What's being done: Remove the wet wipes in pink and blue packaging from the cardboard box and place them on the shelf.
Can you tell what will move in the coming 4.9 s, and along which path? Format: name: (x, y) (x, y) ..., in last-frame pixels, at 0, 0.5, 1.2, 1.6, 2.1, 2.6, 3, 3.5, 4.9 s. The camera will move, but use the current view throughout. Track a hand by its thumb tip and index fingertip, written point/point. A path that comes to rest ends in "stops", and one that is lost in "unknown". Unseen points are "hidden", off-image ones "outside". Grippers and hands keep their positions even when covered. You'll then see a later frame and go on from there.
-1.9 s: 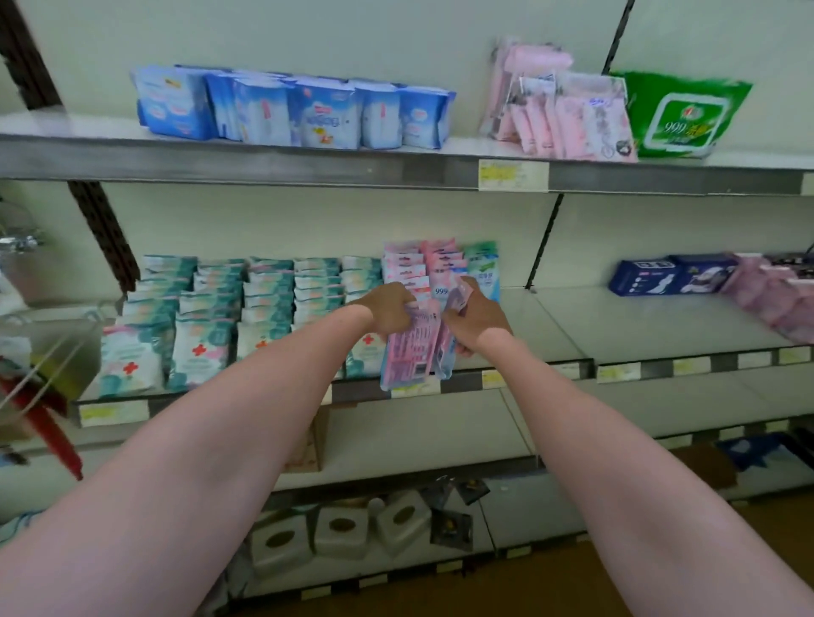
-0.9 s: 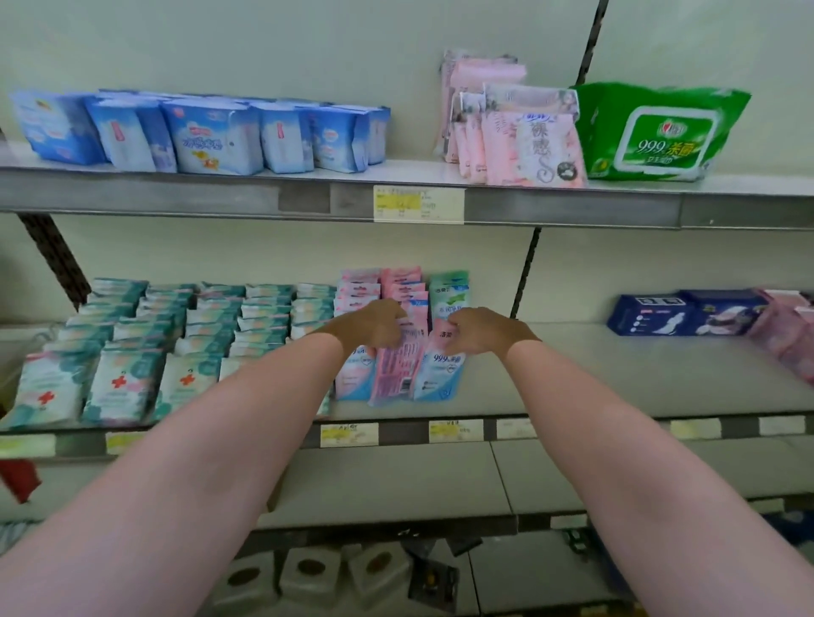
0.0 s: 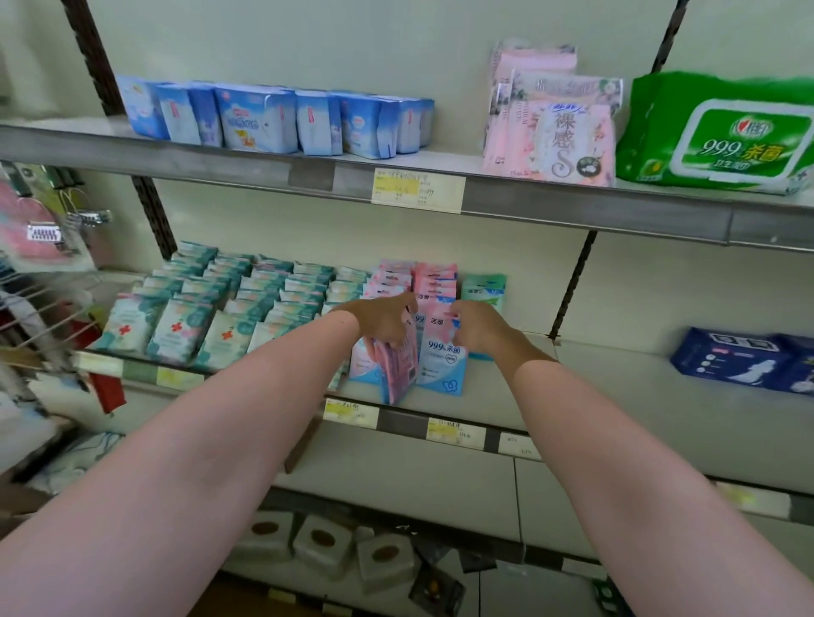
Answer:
pink and blue wet wipes pack: (398, 360) (394, 358) (401, 362) (413, 370) (420, 366) (424, 350) stops
pink and blue wet wipes pack: (441, 351) (426, 336) (435, 343) (440, 345) hidden hidden hidden hidden hidden
left hand: (391, 342)/(417, 315) (386, 341)/(406, 307) (399, 338)/(411, 354) (408, 349)/(427, 354) (437, 347)/(442, 314) (432, 327)/(434, 303) (424, 326)/(433, 302) (411, 324)/(423, 297) outside
right hand: (463, 336)/(451, 319) (451, 312)/(440, 306) (444, 334)/(455, 308) (460, 352)/(460, 342) (480, 355)/(483, 340) (474, 350)/(482, 347) (469, 354)/(476, 352) (464, 353)/(466, 349) outside

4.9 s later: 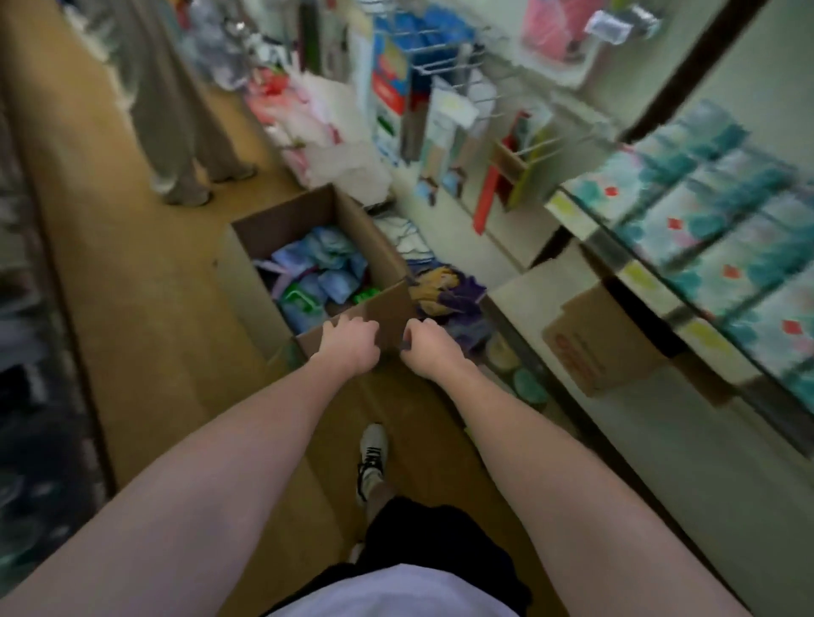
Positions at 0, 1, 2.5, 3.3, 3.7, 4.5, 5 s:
green and blue wet wipes pack: hidden hidden (307, 320) (340, 255) (377, 247) (507, 291) (574, 367)
green and blue wet wipes pack: hidden hidden (321, 318) (368, 251) (404, 267) (541, 364) (672, 444)
left hand: (372, 342)/(370, 339) (303, 266)/(303, 265) (300, 304)/(304, 313) (334, 233)/(349, 243) (376, 233)/(383, 237) (502, 298)/(527, 289) (613, 375)/(635, 370)
right hand: (401, 351)/(405, 342) (336, 281)/(342, 280) (322, 322)/(328, 325) (370, 250)/(379, 257) (400, 262)/(425, 254) (555, 353)/(592, 373) (697, 445)/(719, 442)

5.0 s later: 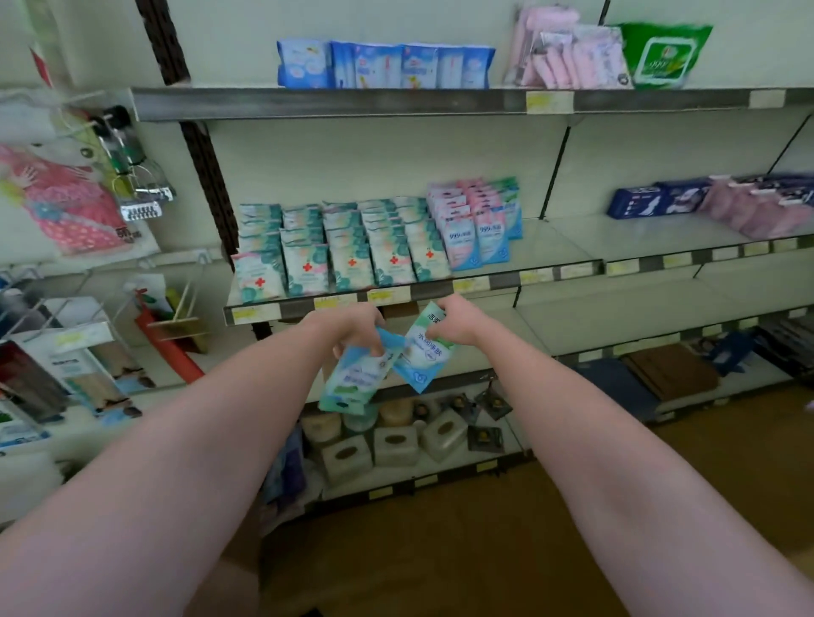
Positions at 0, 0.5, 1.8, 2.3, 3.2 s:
green and blue wet wipes pack: (361, 373) (419, 309) (525, 214) (531, 207) (537, 214)
green and blue wet wipes pack: (425, 347) (462, 304) (538, 230) (515, 222) (518, 222)
left hand: (376, 354)/(379, 341) (413, 289)/(425, 274) (508, 203)/(508, 203) (502, 203)/(497, 196) (508, 209)/(500, 201)
right hand: (429, 336)/(431, 326) (461, 289)/(461, 270) (539, 216)/(526, 203) (518, 214)/(506, 195) (529, 226)/(522, 219)

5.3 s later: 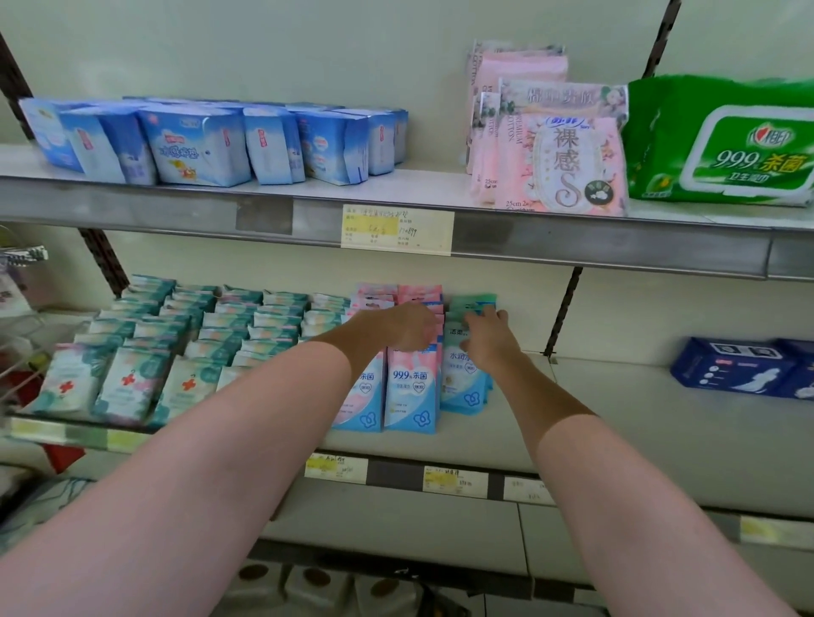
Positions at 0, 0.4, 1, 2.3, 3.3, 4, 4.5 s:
left hand: (428, 333)/(429, 330) (376, 351)/(376, 355) (101, 549)/(110, 542) outside outside outside outside
right hand: (464, 339)/(467, 318) (450, 345)/(452, 321) (188, 524)/(199, 501) outside outside outside outside

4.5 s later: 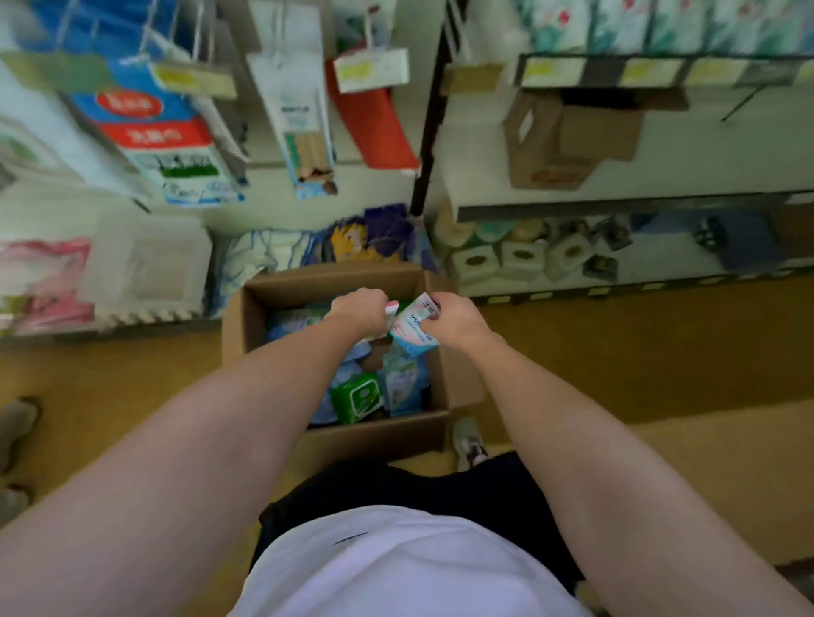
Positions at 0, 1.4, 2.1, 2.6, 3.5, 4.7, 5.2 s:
pink and blue wet wipes pack: (415, 324) outside outside outside outside stops
white and teal wipes pack with red cross: (384, 317) outside outside outside outside outside outside
left hand: (379, 322)/(381, 312) (780, 64)/(786, 8) outside outside outside outside outside
right hand: (429, 319)/(429, 317) outside outside outside outside outside outside

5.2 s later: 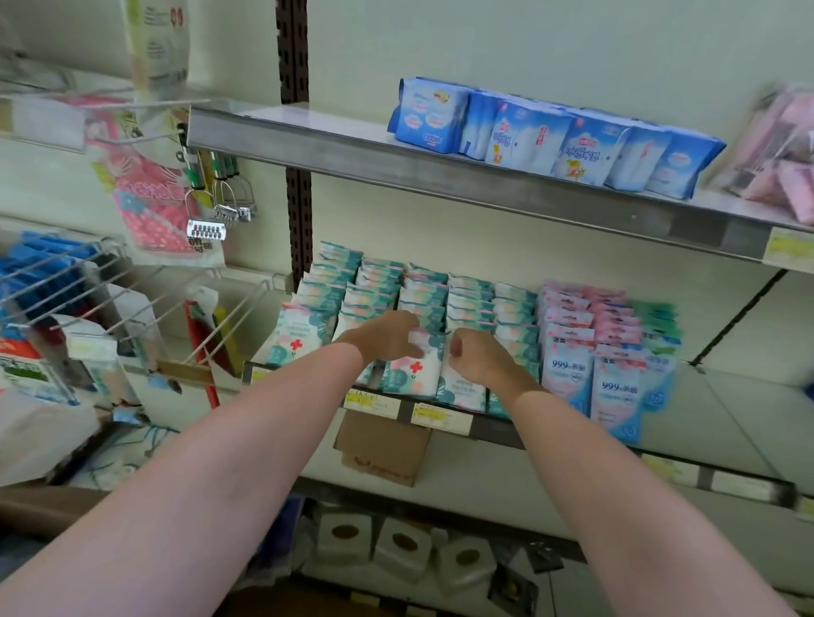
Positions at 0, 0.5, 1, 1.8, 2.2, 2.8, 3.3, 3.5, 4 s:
white and teal wipes pack with red cross: (415, 364) (413, 366) (402, 363) (343, 354) (341, 351) (353, 350) (349, 346) (346, 349) (311, 337)
left hand: (422, 351)/(412, 322) (412, 360)/(415, 326) (390, 355)/(411, 335) (340, 346)/(350, 326) (338, 351)/(375, 308) (345, 348)/(349, 321) (337, 344)/(358, 315) (337, 355)/(353, 319) (303, 336)/(322, 306)
right hand: (456, 355)/(455, 355) (456, 356)/(453, 354) (446, 355)/(446, 356) (394, 358)/(392, 357) (395, 357)/(394, 355) (397, 355)/(396, 354) (399, 360)/(397, 359) (390, 358)/(388, 360) (369, 357)/(366, 358)

